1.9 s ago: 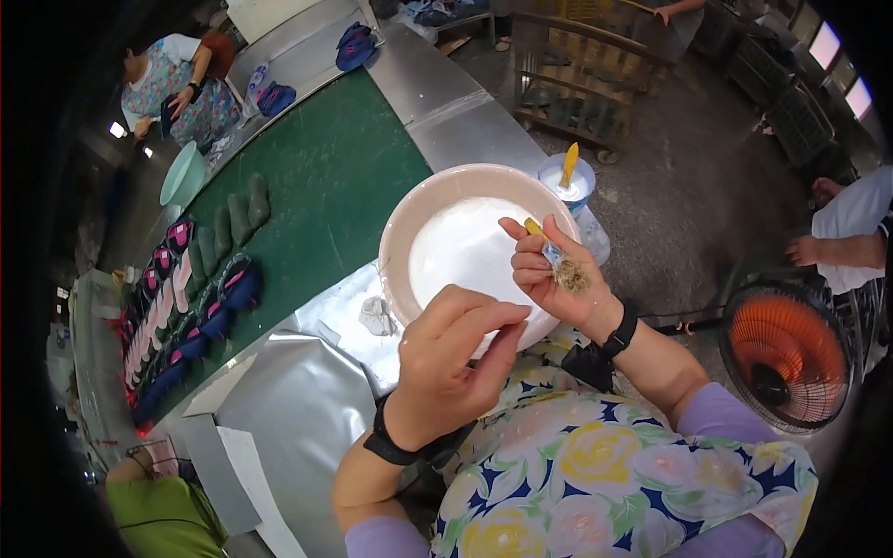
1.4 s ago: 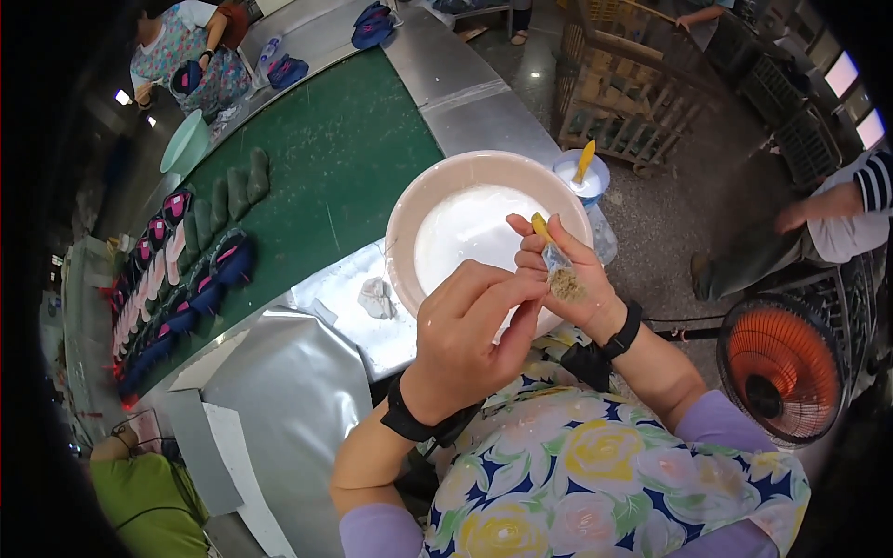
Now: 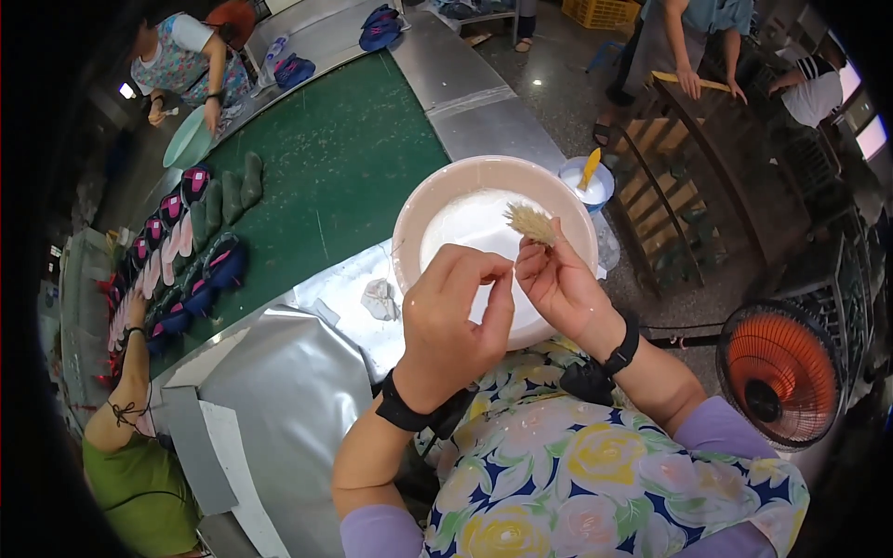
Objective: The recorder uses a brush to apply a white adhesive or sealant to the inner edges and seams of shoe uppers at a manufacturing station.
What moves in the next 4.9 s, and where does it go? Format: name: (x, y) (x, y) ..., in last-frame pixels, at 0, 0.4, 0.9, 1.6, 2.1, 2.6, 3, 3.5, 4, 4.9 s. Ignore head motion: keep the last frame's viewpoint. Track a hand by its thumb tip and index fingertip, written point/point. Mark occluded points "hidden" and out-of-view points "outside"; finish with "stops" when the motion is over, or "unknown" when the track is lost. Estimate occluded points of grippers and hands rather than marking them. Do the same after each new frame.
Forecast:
yellow-handled brush: (539, 230) (536, 222) (580, 199) (495, 225) (438, 234) (438, 236) (442, 239) (441, 241) (448, 231) (458, 239)
left hand: (498, 277)/(501, 268) (457, 265)/(450, 263) (452, 269)/(444, 268) (481, 263)/(483, 249) (427, 245)/(444, 246) (426, 250)/(440, 248) (424, 251)/(436, 245) (422, 250)/(432, 248) (428, 249)/(438, 240) (418, 251)/(426, 253)
right hand: (559, 220)/(533, 225) (571, 213)/(541, 225) (583, 194)/(587, 188) (541, 210)/(516, 222) (485, 231)/(464, 239) (481, 240)/(466, 239) (478, 242)/(467, 236) (474, 250)/(464, 239) (488, 237)/(476, 234) (475, 252)/(476, 229)

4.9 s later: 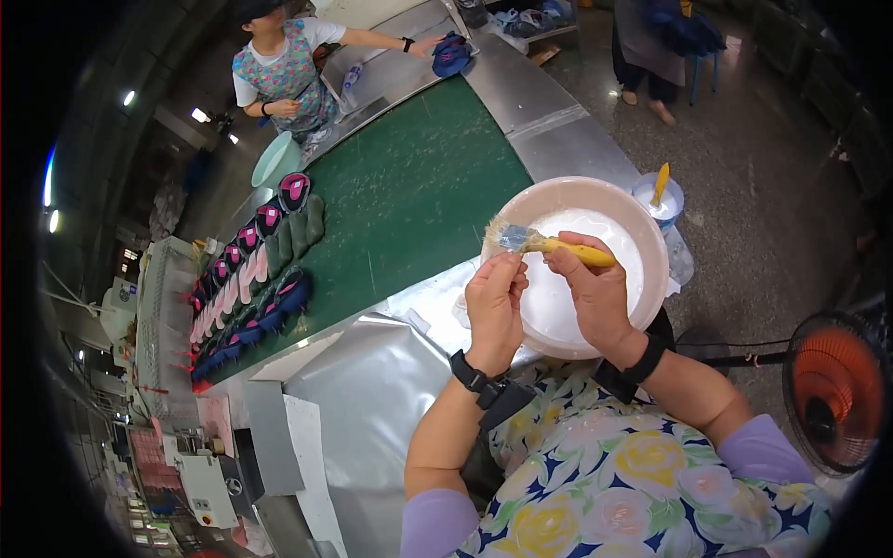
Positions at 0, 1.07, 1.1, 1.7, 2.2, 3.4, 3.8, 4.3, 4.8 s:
yellow-handled brush: (544, 244) (564, 208) (561, 211) (530, 238) (558, 234) (572, 241) (569, 239) (580, 239) (583, 241)
left hand: (509, 255)/(516, 258) (475, 262)/(481, 264) (488, 258)/(494, 259) (509, 251)/(516, 248) (458, 291)/(461, 288) (455, 295)/(454, 292) (439, 293)/(435, 295) (439, 290)/(436, 282) (479, 319)/(490, 312)
right hand: (559, 254)/(559, 235) (601, 210)/(587, 211) (595, 214)/(581, 215) (571, 240)/(560, 244) (599, 228)/(587, 234) (606, 238)/(596, 240) (606, 233)/(596, 237) (616, 232)/(605, 235) (618, 234)/(606, 235)

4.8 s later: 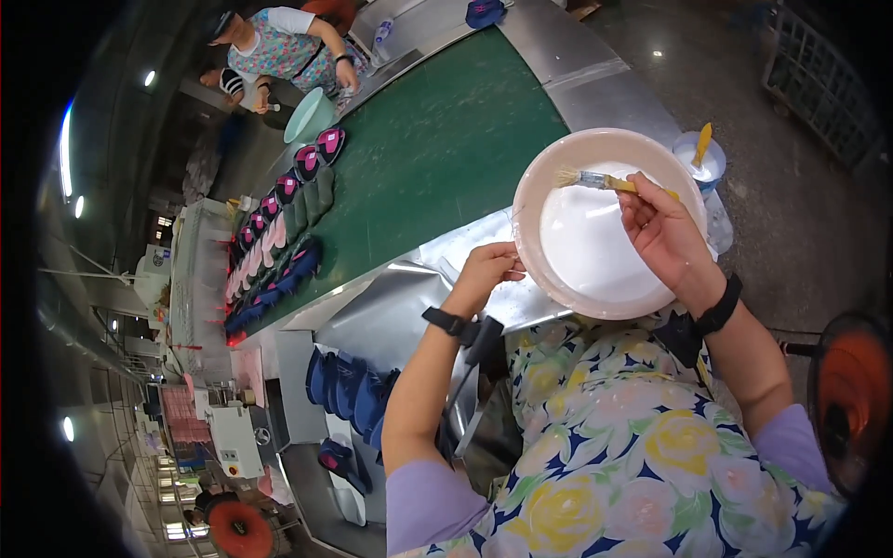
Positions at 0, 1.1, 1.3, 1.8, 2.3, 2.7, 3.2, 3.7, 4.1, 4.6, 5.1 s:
yellow-handled brush: (610, 183) (466, 210) (450, 237) (453, 192) (469, 212) (524, 159) (560, 192) (588, 200) (567, 211) (580, 233) (594, 137)
navy shoe upper with pink lining: hidden hidden hidden hidden hidden hidden hidden (433, 314) (435, 313) (390, 275) (492, 203)
left hand: (513, 256)/(523, 251) (460, 257)/(470, 270) (453, 260)/(462, 272) (460, 271)/(466, 267) (460, 241)/(454, 246) (447, 340)/(446, 315) (361, 422)/(361, 420) (403, 319)/(403, 318) (434, 322)/(442, 298) (343, 279)/(322, 254) (435, 181)/(411, 147)
right hand: (642, 178)/(631, 179) (471, 230)/(472, 213) (459, 249)/(457, 230) (453, 205)/(454, 192) (459, 217)/(463, 207) (536, 154)/(530, 143) (564, 178)/(561, 175) (596, 184)/(593, 174) (565, 220)/(570, 210) (586, 246)/(584, 234) (586, 148)/(595, 136)

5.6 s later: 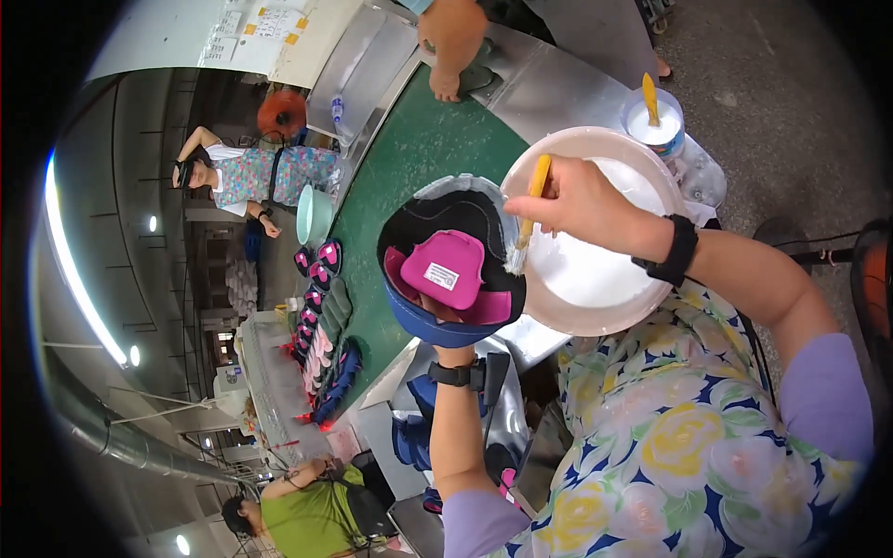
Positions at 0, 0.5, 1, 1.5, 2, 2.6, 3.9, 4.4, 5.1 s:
yellow-handled brush: (529, 212) (529, 229) (488, 291) (498, 236) (538, 220) (519, 225) (588, 219) (590, 243) (568, 265)
navy shoe upper with pink lining: (451, 262) (441, 259) (521, 337) (505, 322) (491, 316) (483, 309) (368, 329) stops
navy shoe upper with pink lining: hidden hidden hidden hidden hidden hidden (454, 397) (469, 374) (469, 363)
left hand: (444, 279)/(400, 264) (421, 274)/(389, 257) (490, 316)/(491, 285) (451, 313)/(457, 283) (436, 316)/(445, 288) (413, 293)/(428, 267) (365, 367)/(362, 366) (429, 389)/(428, 384) (450, 371)/(444, 344)
right hand: (513, 208)/(537, 202) (517, 233)/(532, 221) (500, 310)/(498, 291) (505, 255)/(514, 233) (536, 233)/(540, 216) (518, 240)/(523, 220) (591, 208)/(589, 201) (590, 235)/(589, 223) (575, 282)/(575, 265)

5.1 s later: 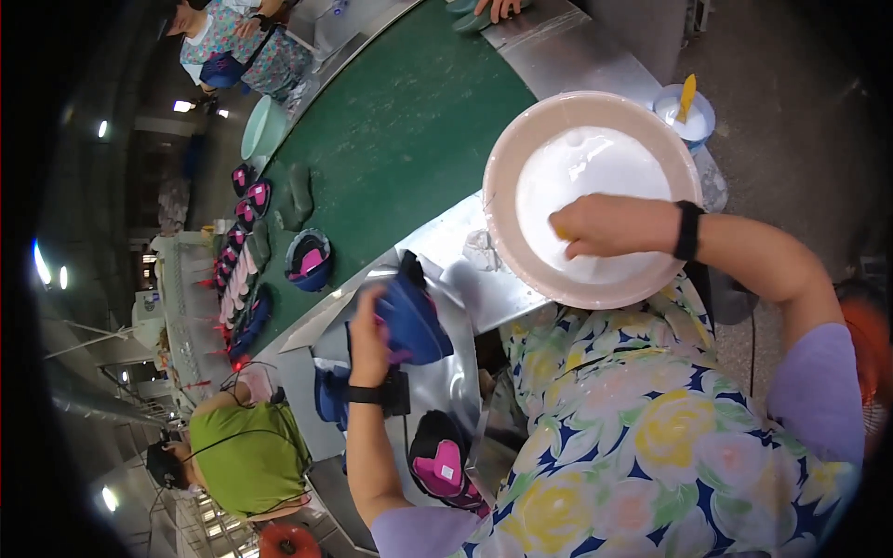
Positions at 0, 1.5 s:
yellow-handled brush: (562, 229) (578, 157)
navy shoe upper with pink lining: (409, 315) (399, 220)
left hand: (396, 321)/(395, 289) (389, 215)/(361, 186)
right hand: (567, 248)/(569, 231) (567, 163)/(585, 150)

